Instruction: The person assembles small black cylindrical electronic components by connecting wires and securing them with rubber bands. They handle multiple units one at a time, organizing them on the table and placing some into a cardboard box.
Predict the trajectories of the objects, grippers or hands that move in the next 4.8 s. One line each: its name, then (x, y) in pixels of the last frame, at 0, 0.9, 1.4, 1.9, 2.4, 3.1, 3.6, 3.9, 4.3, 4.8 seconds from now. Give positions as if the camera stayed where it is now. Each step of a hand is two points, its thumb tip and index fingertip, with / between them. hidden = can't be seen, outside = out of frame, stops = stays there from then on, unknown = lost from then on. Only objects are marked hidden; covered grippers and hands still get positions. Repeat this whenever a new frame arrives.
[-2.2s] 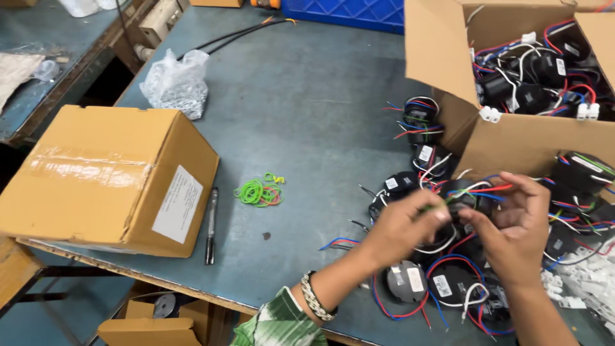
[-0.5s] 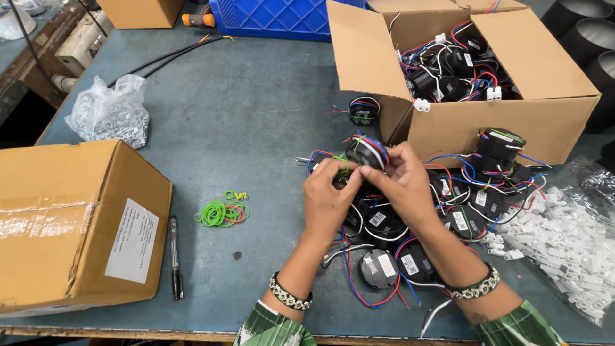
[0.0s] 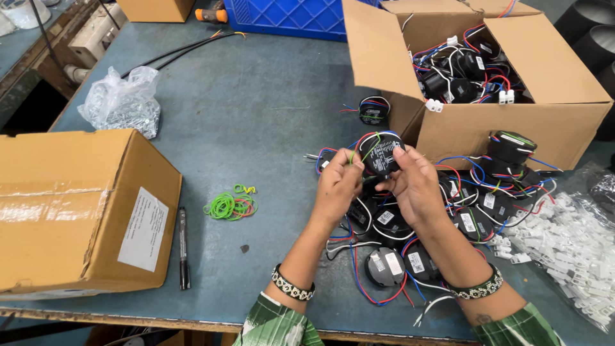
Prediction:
black round wired component: (381, 153) (377, 111) hidden hidden hidden (347, 139) stops
black round wired component: (373, 111) (359, 123) (354, 128) (349, 152) (388, 156) (385, 155) (384, 154) (380, 147) (360, 154) hidden
bunch of green rubber bands: (352, 159) (316, 155) (328, 150) (322, 150) (295, 141) (312, 148) (322, 149) (347, 165) (346, 165) (333, 158)
left hand: (360, 161)/(360, 167) (325, 159)/(312, 154) (339, 148)/(335, 145) (332, 153)/(320, 150) (303, 144)/(296, 145) (315, 149)/(304, 141) (326, 153)/(323, 146) (360, 168)/(353, 157) (355, 163)/(345, 157) (345, 163)/(334, 158)
right hand: (399, 149)/(388, 150) (370, 121)/(371, 83) (362, 127)/(359, 112) (354, 164)/(363, 143) (395, 159)/(391, 142) (378, 152)/(376, 133) (377, 165)/(380, 138) (377, 146)/(389, 119) (352, 152)/(369, 135) (390, 188)/(382, 162)

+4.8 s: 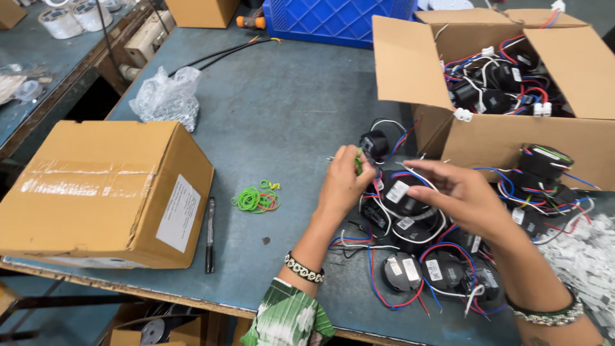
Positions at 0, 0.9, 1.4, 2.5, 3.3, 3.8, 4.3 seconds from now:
black round wired component: (406, 194) (513, 228) (503, 231) hidden hidden hidden hidden
black round wired component: (545, 161) (545, 161) (545, 161) (542, 166) (452, 206) (454, 203) (443, 201)
bunch of green rubber bands: (358, 161) (260, 161) (254, 196) hidden hidden hidden hidden
left hand: (370, 166)/(360, 162) (266, 170)/(262, 163) (240, 185)/(248, 177) (365, 156)/(359, 156) (440, 211)/(443, 197) (432, 231)/(431, 222) (424, 209)/(425, 204)
right hand: (413, 192)/(406, 167) (531, 228)/(520, 210) (522, 232)/(508, 219) (545, 171)/(591, 157) (448, 235)/(463, 190) (445, 225)/(471, 187) (468, 230)/(479, 206)

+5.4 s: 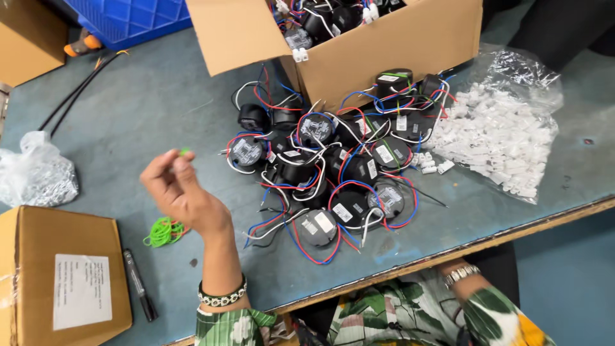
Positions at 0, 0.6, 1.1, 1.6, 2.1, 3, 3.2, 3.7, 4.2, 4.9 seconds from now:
black round wired component: (394, 84) (394, 84) (394, 84) (394, 84) (347, 103) (325, 153) (327, 155) (325, 177) (323, 153) (347, 128)
bunch of green and yellow rubber bands: (184, 154) (255, 159) (260, 164) (250, 151) hidden hidden hidden (299, 181) (320, 182) (282, 166)
left hand: (184, 161)/(178, 157) (252, 143)/(252, 138) (257, 146)/(257, 143) (240, 145)/(240, 139) (278, 161)/(276, 151) (317, 182)/(310, 174) (316, 181)/(310, 173) (311, 187)/(300, 185) (319, 196)/(316, 194) (278, 172)/(279, 151)
right hand: (412, 256)/(413, 246) (391, 331)/(371, 309) (382, 309)/(371, 289) (395, 117)/(398, 103) (338, 122)/(350, 77) (323, 171)/(330, 125) (324, 173)/(333, 124) (331, 182)/(309, 158) (331, 165)/(326, 141) (369, 110)/(377, 78)

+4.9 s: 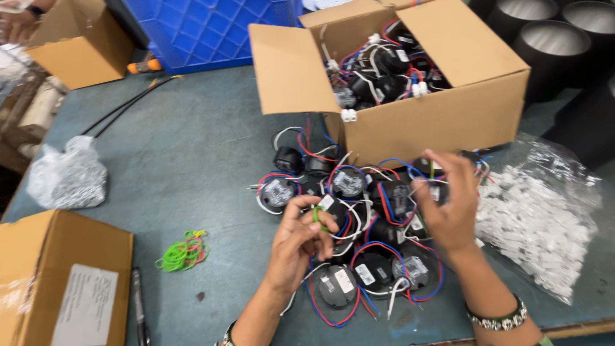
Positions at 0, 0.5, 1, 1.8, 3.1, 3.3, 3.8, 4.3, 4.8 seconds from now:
black round wired component: (427, 169) (429, 167) (429, 185) (359, 222) (369, 159) (369, 159) (369, 159) (369, 159) hidden
black round wired component: hidden hidden hidden hidden hidden hidden (425, 183) (432, 177) (363, 220)
bunch of green and yellow rubber bands: (318, 217) (322, 215) (313, 214) (318, 218) (308, 216) (312, 216) (315, 217) (320, 219) (300, 204)
left hand: (314, 224)/(318, 202) (309, 217)/(333, 201) (341, 261)/(352, 226) (342, 236)/(341, 225) (315, 222)/(315, 211) (319, 222)/(320, 214) (325, 221)/(326, 213) (328, 223)/(331, 215) (331, 225)/(330, 212)
right hand: (416, 182)/(429, 155) (420, 183)/(434, 155) (465, 178)/(419, 169) (364, 238)/(356, 224) (469, 163)/(465, 154) (410, 185)/(414, 172) (408, 208)/(410, 176) (436, 175)/(448, 148) (368, 220)/(368, 198)

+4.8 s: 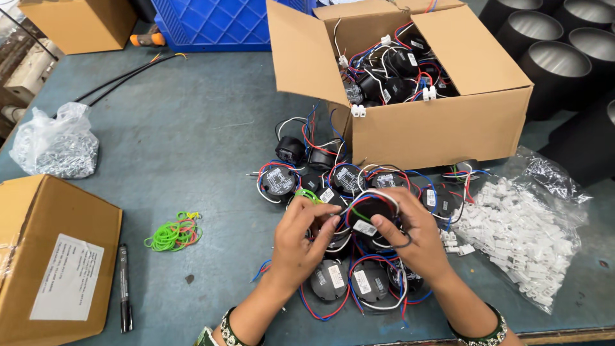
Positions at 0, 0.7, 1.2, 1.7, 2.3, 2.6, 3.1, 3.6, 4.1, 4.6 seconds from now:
black round wired component: (372, 216) (368, 233) (386, 197) (316, 158) stops
black round wired component: (419, 224) (419, 224) (419, 224) (419, 224) (419, 224) (419, 224) (450, 182) (418, 203) (357, 189) (369, 201)
grey-topped round wired component: (329, 279) (329, 279) (329, 279) (329, 279) (329, 279) (329, 279) (329, 279) (325, 275) (281, 239) hidden
bunch of green and yellow rubber bands: (307, 196) (334, 209) (335, 208) (304, 203) (254, 168) (272, 167) (304, 179) (396, 269) (327, 208) (299, 196)
left hand: (337, 220)/(336, 206) (340, 241)/(340, 230) (340, 241)/(340, 230) (306, 204)/(304, 202) (245, 175)/(246, 164) (262, 179)/(272, 172) (300, 192)/(308, 186) (393, 307)/(409, 268) (337, 251)/(348, 219) (337, 222)/(337, 212)
right hand: (373, 218)/(374, 196) (373, 230)/(364, 210) (404, 197)/(395, 180) (381, 200)/(393, 167) (446, 201)/(441, 192) (417, 245)/(412, 204) (443, 208)/(444, 160) (418, 198)/(415, 186) (345, 187)/(352, 174) (361, 210)/(366, 182)

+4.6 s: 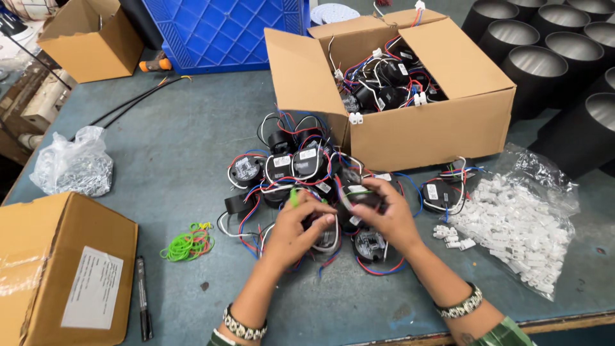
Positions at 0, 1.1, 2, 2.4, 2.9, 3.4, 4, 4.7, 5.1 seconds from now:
black round wired component: (361, 200) (349, 226) (348, 206) (338, 208) stops
black round wired component: (455, 171) (455, 171) (455, 171) (458, 171) (457, 145) (355, 215) (358, 227) (424, 177) (401, 185)
bunch of green and yellow rubber bands: (295, 198) (285, 201) (293, 200) (302, 207) (315, 206) (308, 217) (318, 221) (318, 209) (249, 226)
left hand: (332, 221)/(332, 211) (314, 210)/(305, 203) (315, 212)/(307, 210) (299, 208)/(302, 202) (317, 211)/(321, 207) (345, 229)/(338, 214) (340, 241)/(335, 230) (340, 226)/(333, 211) (210, 231)/(207, 200)
right hand: (354, 208)/(358, 182) (365, 237)/(348, 213) (345, 228)/(345, 188) (451, 170)/(462, 156) (436, 158)/(466, 146) (370, 202)/(363, 207) (362, 223)/(349, 212) (440, 166)/(428, 157) (401, 174)/(401, 165)

